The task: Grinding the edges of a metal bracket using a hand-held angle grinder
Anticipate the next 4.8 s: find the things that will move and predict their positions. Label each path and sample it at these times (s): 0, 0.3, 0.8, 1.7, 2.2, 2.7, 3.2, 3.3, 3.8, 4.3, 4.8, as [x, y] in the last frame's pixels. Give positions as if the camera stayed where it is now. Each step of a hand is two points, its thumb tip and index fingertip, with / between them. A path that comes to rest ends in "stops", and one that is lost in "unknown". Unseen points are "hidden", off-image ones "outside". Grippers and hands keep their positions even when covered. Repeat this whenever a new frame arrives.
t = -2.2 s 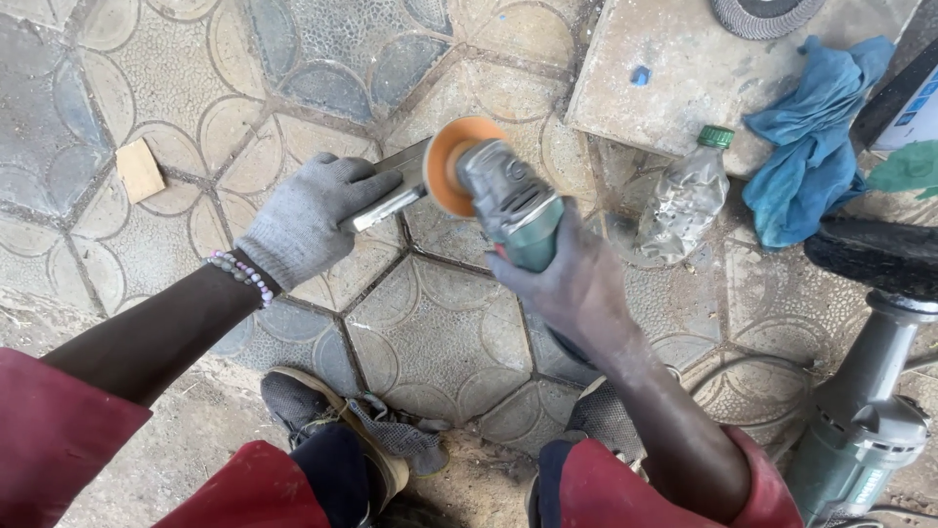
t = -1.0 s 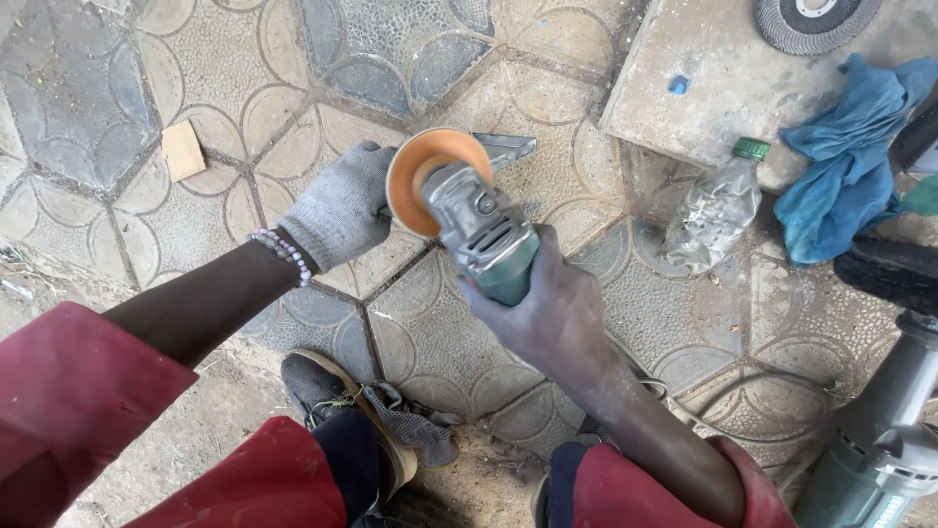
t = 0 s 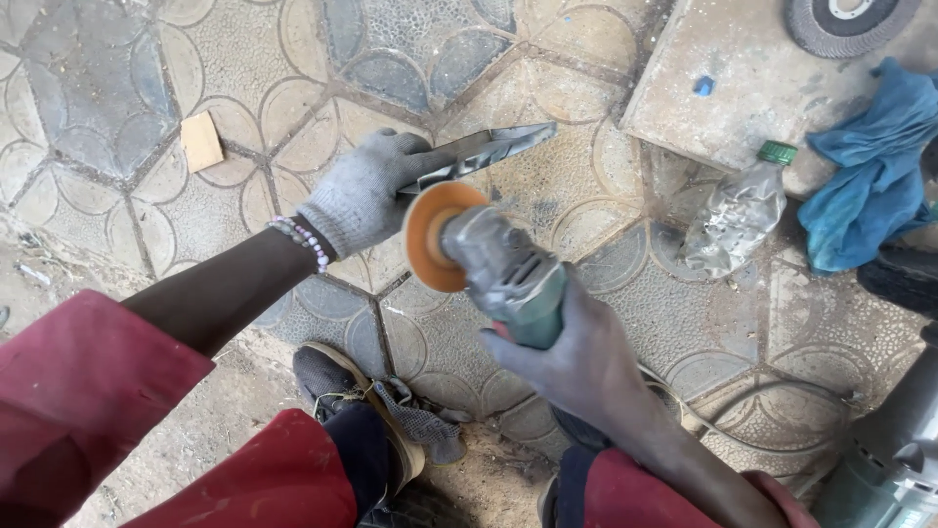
green angle grinder with orange disc: [519, 296] [514, 312] [535, 292] [523, 292] [517, 297] [506, 320] [490, 320] [476, 332] [497, 315] [491, 318] [512, 298]
left hand: [424, 187]/[452, 165] [435, 200]/[455, 171] [415, 202]/[458, 177] [425, 204]/[455, 175] [418, 196]/[447, 186] [447, 214]/[455, 178] [410, 216]/[427, 195] [423, 204]/[451, 174] [441, 209]/[442, 197] [434, 210]/[435, 203] [410, 215]/[444, 189]
right hand: [480, 342]/[533, 292] [475, 354]/[517, 308] [486, 326]/[531, 281] [477, 335]/[515, 281] [476, 346]/[512, 284] [464, 368]/[495, 317] [448, 369]/[493, 319] [443, 377]/[489, 329] [460, 359]/[502, 303] [458, 360]/[501, 302] [471, 355]/[512, 294]

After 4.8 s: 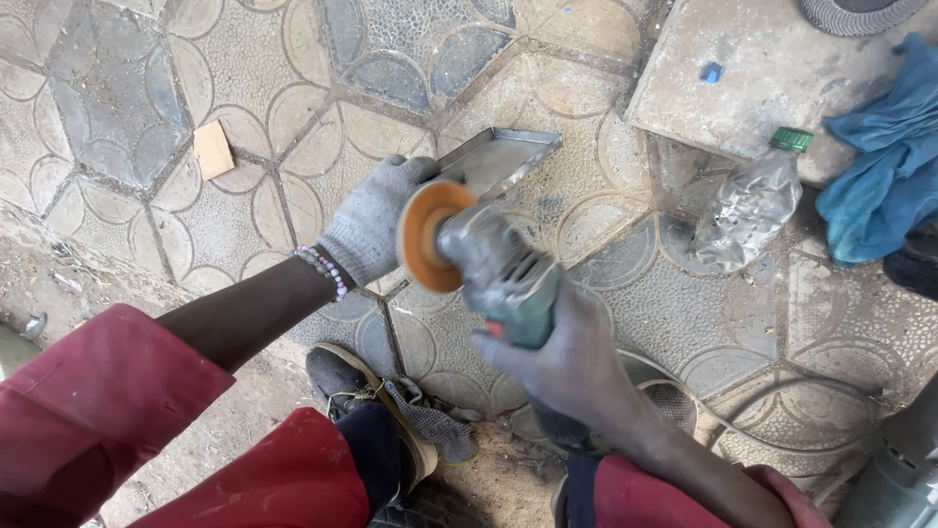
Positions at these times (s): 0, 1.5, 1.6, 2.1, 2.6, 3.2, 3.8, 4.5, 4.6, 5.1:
green angle grinder with orange disc: [516, 296] [562, 229] [535, 244] [555, 234] [528, 252] [543, 280] [597, 228] [604, 217] [594, 227] [587, 232]
shiny metal bracket: [488, 164] [453, 182] [436, 213] [446, 191] [527, 134] [475, 157] [472, 169] stops
left hand: [415, 216]/[448, 188] [408, 215]/[454, 182] [406, 216]/[444, 184] [417, 205]/[452, 185] [420, 202]/[441, 191] [427, 196]/[457, 172] [408, 208]/[460, 171] [416, 196]/[459, 171] [415, 201]/[462, 173] [407, 208]/[462, 174]
right hand: [475, 354]/[517, 293] [525, 267]/[585, 224] [504, 283]/[559, 234] [508, 271]/[571, 226] [504, 283]/[560, 236] [503, 327]/[555, 277] [546, 258]/[587, 230] [552, 240]/[588, 224] [542, 252]/[577, 229] [534, 259]/[568, 229]

